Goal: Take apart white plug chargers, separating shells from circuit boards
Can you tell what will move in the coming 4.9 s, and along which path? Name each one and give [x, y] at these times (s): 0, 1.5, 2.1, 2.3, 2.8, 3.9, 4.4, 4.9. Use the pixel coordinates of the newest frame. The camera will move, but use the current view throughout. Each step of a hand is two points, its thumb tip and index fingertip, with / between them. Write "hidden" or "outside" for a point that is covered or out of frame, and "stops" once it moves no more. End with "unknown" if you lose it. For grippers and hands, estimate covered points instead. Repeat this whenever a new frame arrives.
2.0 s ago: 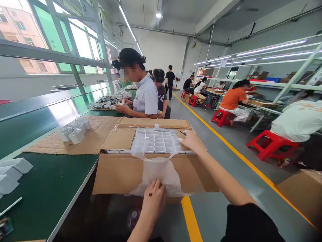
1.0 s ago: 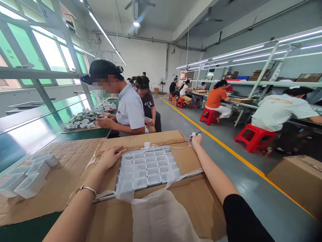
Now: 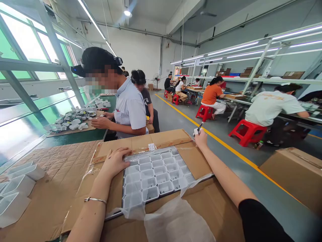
black-handled cutting tool: [199, 128] [201, 136] [196, 131] [196, 131] [196, 131] [74, 151] [77, 152] [79, 144]
left hand: [126, 161]/[131, 151] [124, 155]/[132, 150] [125, 155]/[133, 153] [127, 159]/[135, 158] [128, 157]/[129, 152] unknown
right hand: [194, 129]/[194, 131] [196, 132]/[195, 134] [190, 130]/[190, 132] [191, 130]/[190, 132] [190, 129]/[191, 132] [67, 157]/[78, 157] [71, 159]/[81, 159] [70, 142]/[81, 144]

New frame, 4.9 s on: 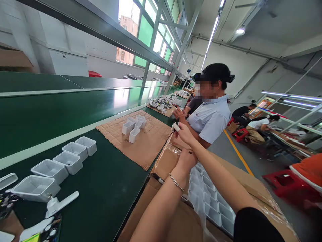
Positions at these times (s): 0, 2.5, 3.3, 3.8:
black-handled cutting tool: [175, 128] [207, 157] [195, 155] [229, 174]
right hand: [173, 123]/[174, 128] [208, 162]/[200, 159] [196, 156]/[195, 152] [234, 180]/[227, 171]

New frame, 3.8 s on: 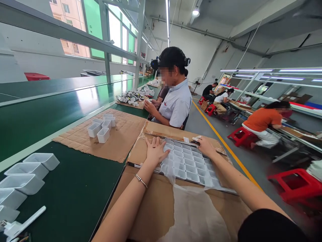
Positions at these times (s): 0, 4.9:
black-handled cutting tool: [195, 142] [135, 122]
right hand: [198, 145]/[194, 140] [132, 125]/[136, 128]

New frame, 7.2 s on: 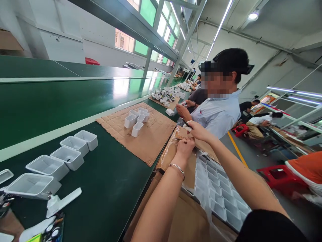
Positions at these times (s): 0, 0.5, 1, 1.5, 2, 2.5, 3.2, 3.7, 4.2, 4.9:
black-handled cutting tool: [187, 124] [192, 147] [198, 133] [198, 133] outside outside [294, 212] [286, 209] [291, 210] [295, 210]
cardboard box of white shells: [214, 188] [216, 192] [215, 190] [209, 189] [207, 195] [205, 189] [196, 184] [197, 182] [205, 192] [209, 195]
right hand: [186, 129]/[186, 130] [193, 149]/[189, 144] [200, 139]/[195, 138] [199, 134]/[195, 131] outside unknown

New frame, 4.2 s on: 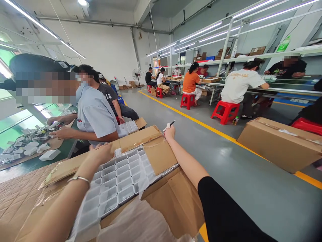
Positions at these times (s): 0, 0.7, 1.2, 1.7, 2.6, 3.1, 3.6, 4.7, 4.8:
left hand: [115, 149]/[114, 143] [129, 150]/[137, 141] [135, 144]/[135, 139] [130, 150]/[143, 145] [135, 144]/[143, 136] [138, 139]/[141, 134] [140, 138]/[141, 133] [150, 140]/[147, 137] [150, 140]/[148, 136]

